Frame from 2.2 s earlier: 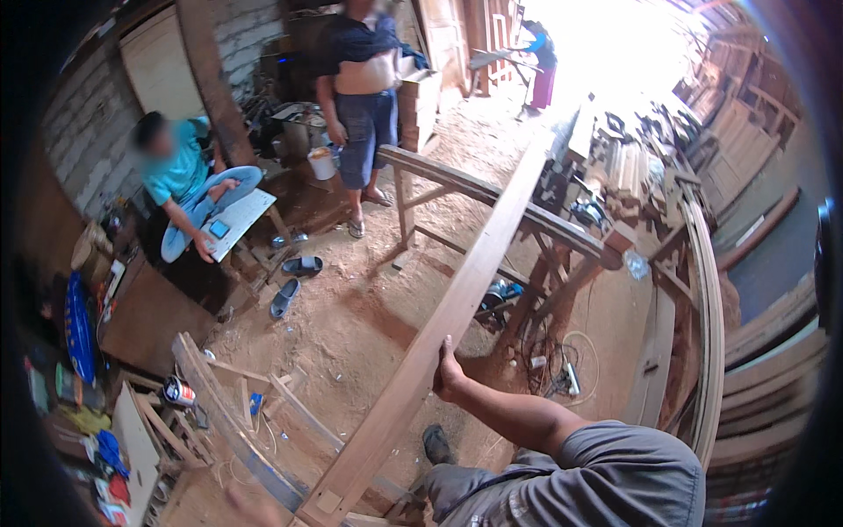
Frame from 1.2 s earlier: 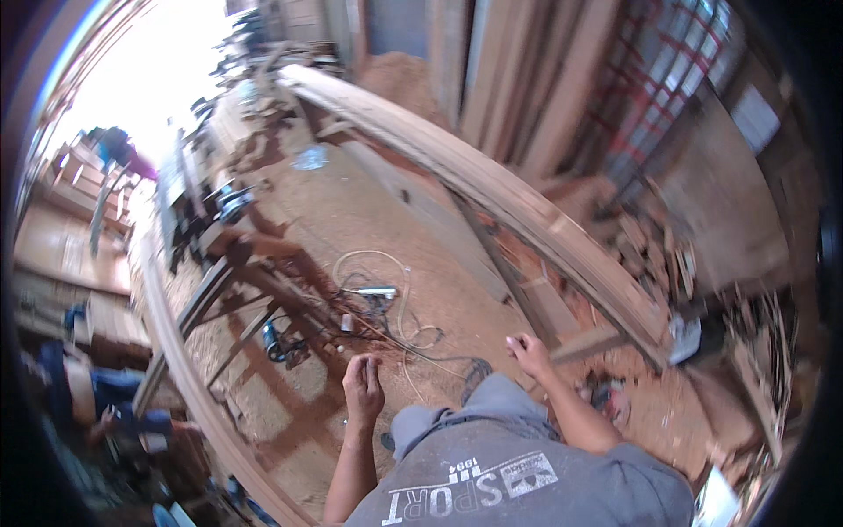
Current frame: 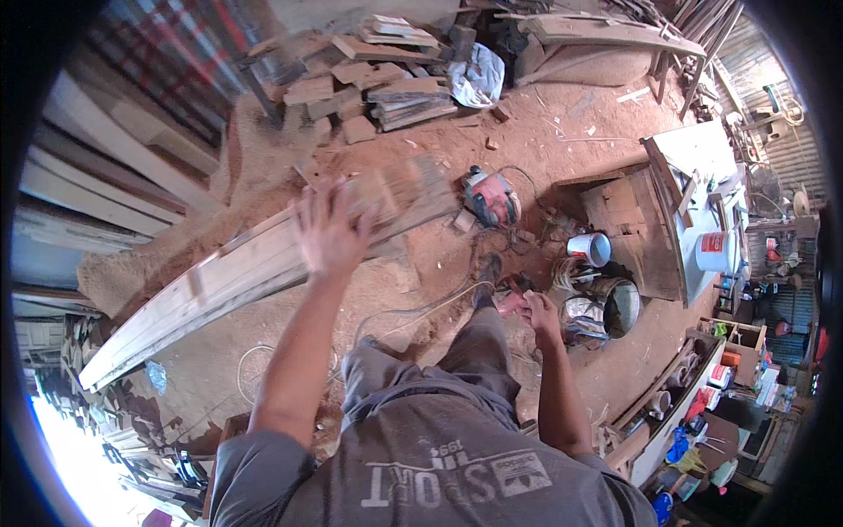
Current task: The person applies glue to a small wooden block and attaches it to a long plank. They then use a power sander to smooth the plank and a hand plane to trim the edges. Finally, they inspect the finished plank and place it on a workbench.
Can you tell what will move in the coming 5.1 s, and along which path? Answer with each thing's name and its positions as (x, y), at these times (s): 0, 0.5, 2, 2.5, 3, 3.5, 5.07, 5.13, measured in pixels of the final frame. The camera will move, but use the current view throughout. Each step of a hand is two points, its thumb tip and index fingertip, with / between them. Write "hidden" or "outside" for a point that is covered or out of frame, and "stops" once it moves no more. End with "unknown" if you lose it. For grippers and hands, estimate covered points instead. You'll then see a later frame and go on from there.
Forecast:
red electric planer: (491, 199) (491, 199) (545, 153) (417, 169) (402, 161) (312, 192) (501, 119) (501, 119)
left hand: (372, 210)/(345, 184) (350, 242)/(310, 213) (374, 217)/(341, 199) (323, 164)/(312, 168) (309, 170)/(303, 179) (230, 201)/(229, 213) (432, 119)/(416, 134) (431, 119)/(416, 133)
right hand: (528, 290)/(523, 294) (510, 224)/(514, 224) (582, 182)/(577, 170) (513, 193)/(500, 165) (487, 171)/(453, 139) (376, 180)/(385, 166) (588, 135)/(563, 118) (592, 137)/(566, 119)

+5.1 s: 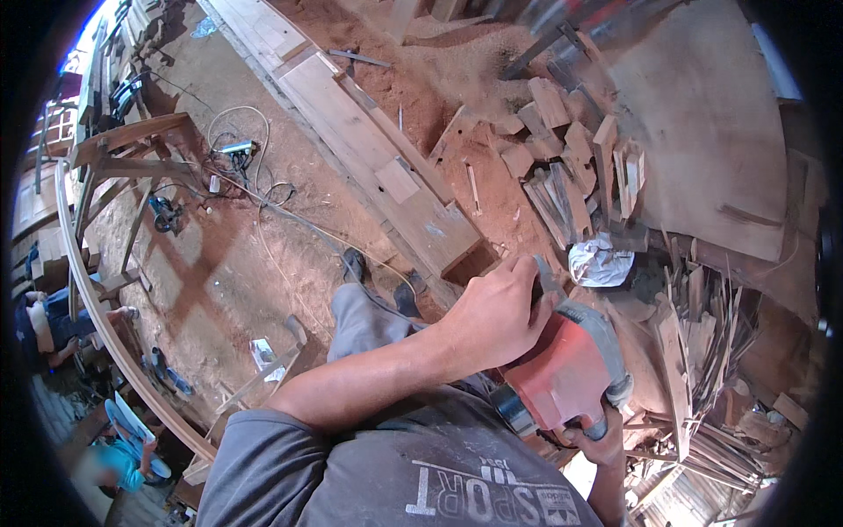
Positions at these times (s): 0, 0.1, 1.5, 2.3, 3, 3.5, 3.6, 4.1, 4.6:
red electric planer: (560, 365) (560, 365) (474, 219) (547, 391) (485, 373) (487, 333) (493, 323) (508, 294) (498, 301)
left hand: (548, 298)/(529, 280) (548, 298)/(529, 280) (427, 95)/(412, 104) (551, 343)/(561, 307) (442, 257)/(449, 204) (433, 250)/(434, 199) (434, 242)/(431, 192) (433, 244)/(427, 195) (433, 243)/(423, 184)
right hand: (562, 430)/(574, 401) (560, 434)/(573, 403) (494, 299)/(504, 270) (535, 440)/(545, 430) (486, 383)/(504, 373) (481, 335)/(493, 334) (486, 322)/(496, 323) (503, 295)/(502, 302) (492, 320)/(497, 323)

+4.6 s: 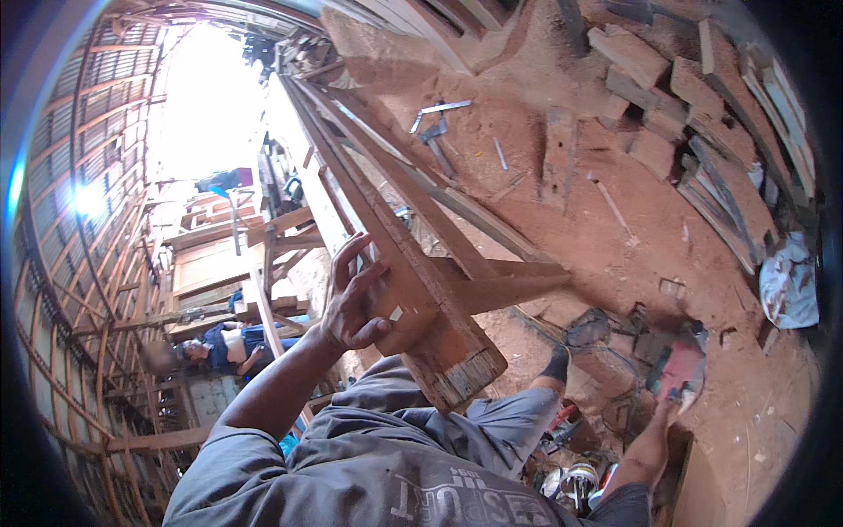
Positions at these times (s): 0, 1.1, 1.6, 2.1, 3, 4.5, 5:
dark-handled wood chisel: (443, 123) (443, 123) (443, 123) (443, 123) (394, 60) (454, 326) (446, 314)
left hand: (393, 326)/(384, 260) (348, 273)/(343, 264) (298, 170)/(291, 166) (315, 138)/(301, 133) (315, 132)/(306, 128) (403, 341)/(406, 300) (403, 340)/(408, 299)
right hand: (668, 388)/(675, 391) (663, 420)/(664, 410) (430, 123)/(434, 123) (459, 144)/(466, 142) (403, 30)/(418, 39) (474, 396)/(453, 341) (476, 381)/(448, 329)

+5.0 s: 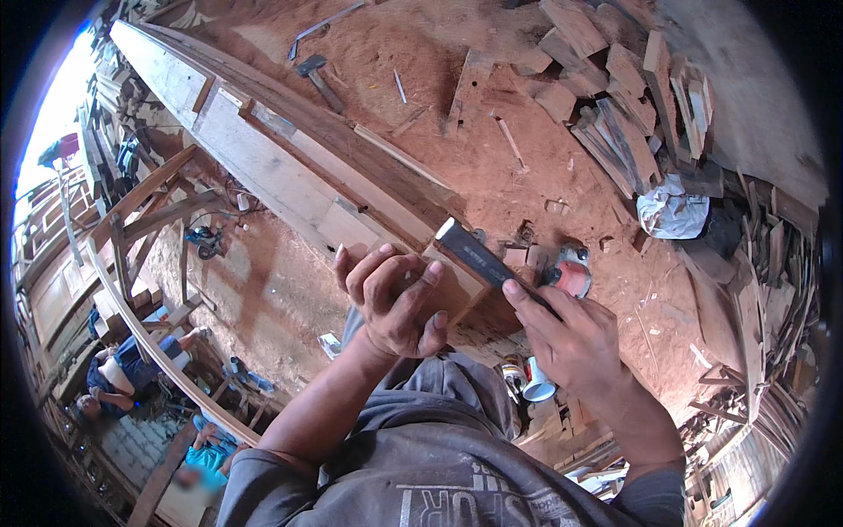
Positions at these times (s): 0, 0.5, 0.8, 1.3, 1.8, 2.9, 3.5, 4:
dark-handled wood chisel: (501, 274) (524, 290) (513, 293) (513, 289) (516, 290) (519, 291) (515, 287) (503, 278)
left hand: (443, 314)/(438, 267) (437, 314)/(433, 277) (436, 318)/(431, 282) stops
right hand: (540, 325)/(521, 288) (540, 335)/(534, 294) (538, 339)/(526, 306) (537, 336)/(522, 301) (531, 329)/(513, 296) (543, 340)/(531, 301) (536, 332)/(522, 294) (531, 331)/(517, 292)

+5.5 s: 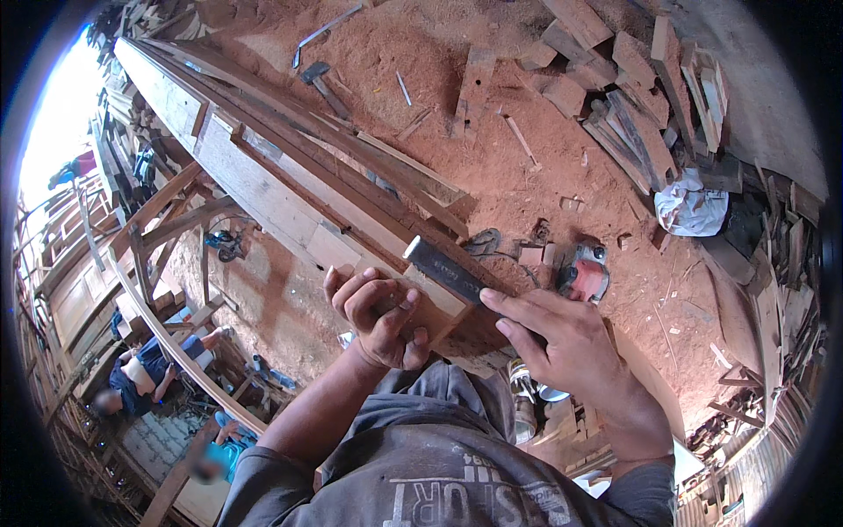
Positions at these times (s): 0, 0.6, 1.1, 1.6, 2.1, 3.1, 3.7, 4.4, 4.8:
dark-handled wood chisel: (472, 289) (476, 288) (505, 327) (502, 320) (483, 303) (575, 243) (558, 263) (529, 295) (492, 305)
left hand: (424, 334)/(417, 298) (425, 334)/(419, 296) (432, 334)/(424, 294) (435, 331)/(429, 292) (433, 333)/(425, 293) (426, 317)/(416, 282) (420, 292)/(418, 243) (434, 337)/(427, 295) (431, 347)/(428, 309)
right hand: (515, 331)/(500, 299) (516, 332)/(506, 292) (531, 349)/(511, 320) (527, 342)/(509, 313) (515, 330)/(499, 303) (573, 281)/(582, 258) (455, 399)/(455, 400) (548, 341)/(556, 308) (518, 349)/(515, 314)

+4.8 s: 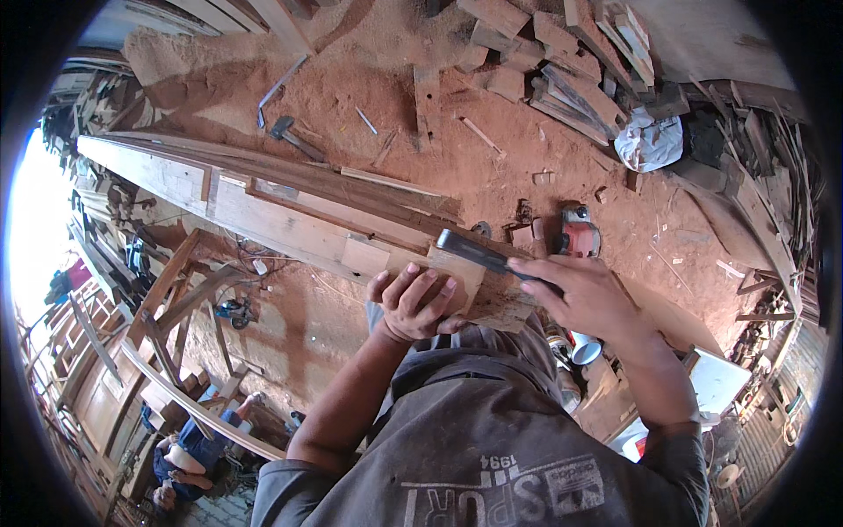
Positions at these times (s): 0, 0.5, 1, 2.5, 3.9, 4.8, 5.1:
dark-handled wood chisel: (501, 262) (506, 264) (510, 256) (413, 266) (406, 263) (480, 152) (421, 119)
left hand: (464, 320)/(451, 287) (466, 326)/(453, 288) (468, 323)/(456, 288) (480, 313)/(472, 283) (478, 307)/(467, 279) (308, 301)/(304, 306) (288, 308)/(288, 311)
right hand: (533, 289)/(521, 264) (531, 286)/(521, 264) (531, 281)/(522, 256) (450, 297)/(457, 278) (414, 264)/(428, 246) (495, 191)/(497, 161) (438, 161)/(446, 139)

